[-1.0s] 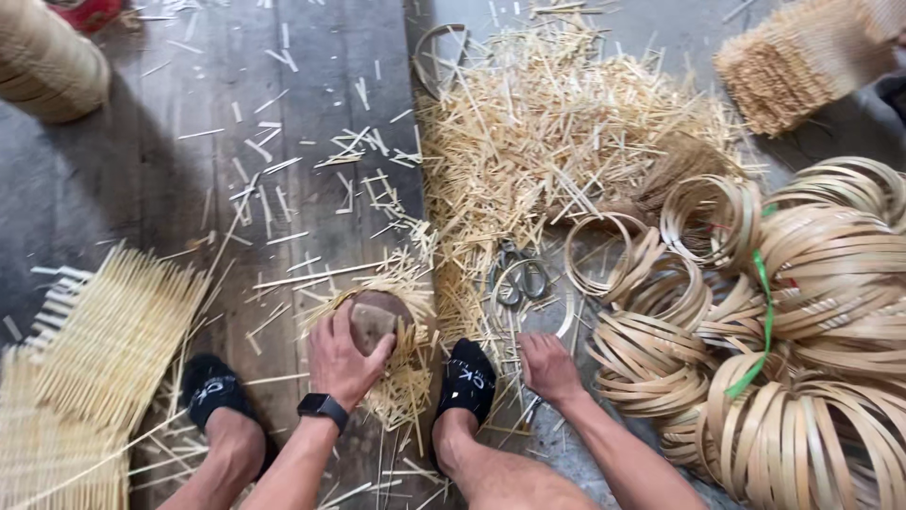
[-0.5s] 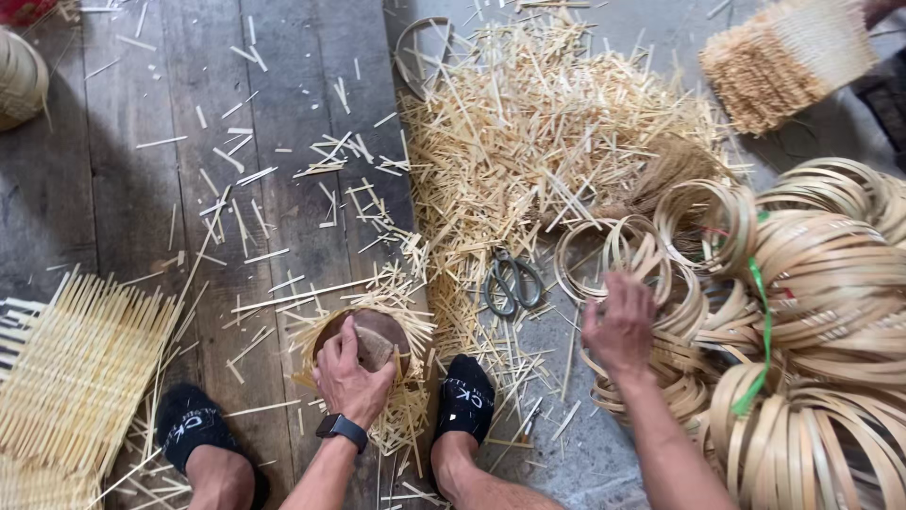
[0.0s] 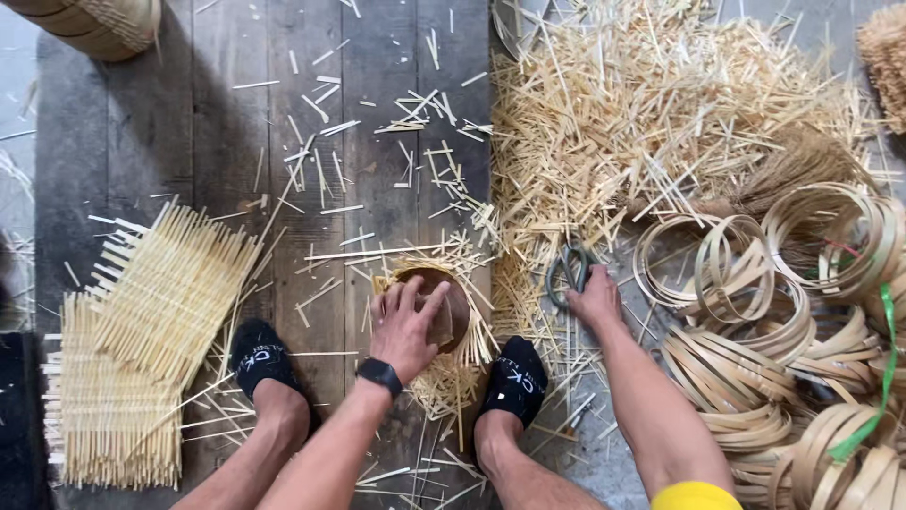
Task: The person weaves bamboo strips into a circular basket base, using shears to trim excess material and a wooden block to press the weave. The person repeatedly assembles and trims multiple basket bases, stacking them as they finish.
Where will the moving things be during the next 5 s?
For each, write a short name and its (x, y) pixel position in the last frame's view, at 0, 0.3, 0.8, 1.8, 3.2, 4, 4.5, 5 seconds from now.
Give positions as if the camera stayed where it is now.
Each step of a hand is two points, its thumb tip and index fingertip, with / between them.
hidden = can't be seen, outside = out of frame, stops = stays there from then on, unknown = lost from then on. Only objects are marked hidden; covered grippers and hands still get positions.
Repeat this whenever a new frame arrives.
metal shears: (569, 268) (580, 327) (521, 301) (526, 299) (526, 304) (516, 299) (521, 302) (527, 301)
round wooden press with block handle: (432, 309) (442, 303) (450, 304) (439, 309) (442, 313) (439, 311) stops
left hand: (437, 346)/(437, 278) (472, 326)/(417, 278) (474, 332)/(433, 277) (471, 336)/(429, 280) (434, 337)/(448, 293) (455, 344)/(446, 292) (441, 354)/(448, 298) (456, 344)/(439, 283)
right hand: (568, 294)/(590, 271) (565, 345)/(593, 335) (543, 314)/(556, 309) (545, 298)/(557, 295) (531, 322)/(560, 300) (522, 304)/(538, 293) (535, 300)/(542, 299) (541, 294)/(546, 295)

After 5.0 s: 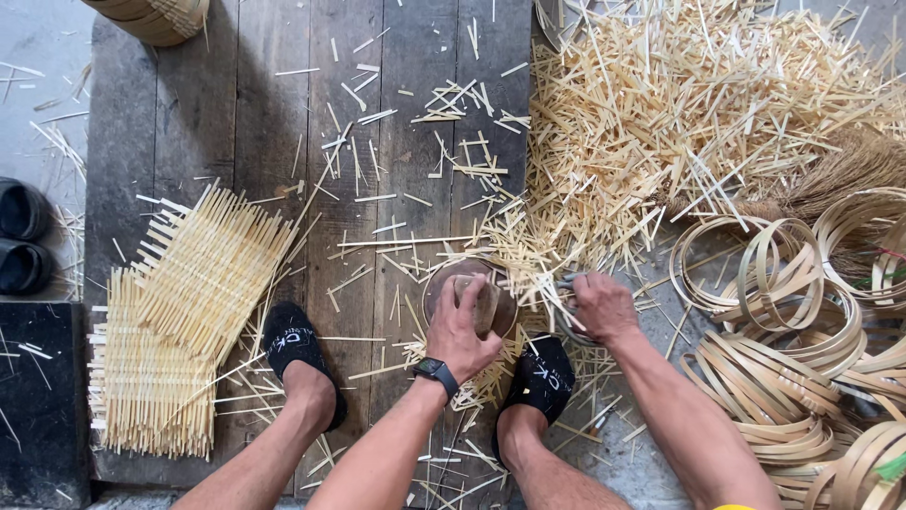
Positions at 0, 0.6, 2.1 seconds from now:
metal shears: (563, 293) (562, 289) (597, 285)
round wooden press with block handle: (470, 300) (472, 302) (479, 321)
woven bamboo basket base: (469, 305) (470, 306) (479, 322)
left hand: (492, 333)/(477, 272) (476, 346)/(491, 289) (440, 301)/(433, 300)
right hand: (578, 287)/(583, 289) (579, 285)/(593, 292) (515, 327)/(522, 322)

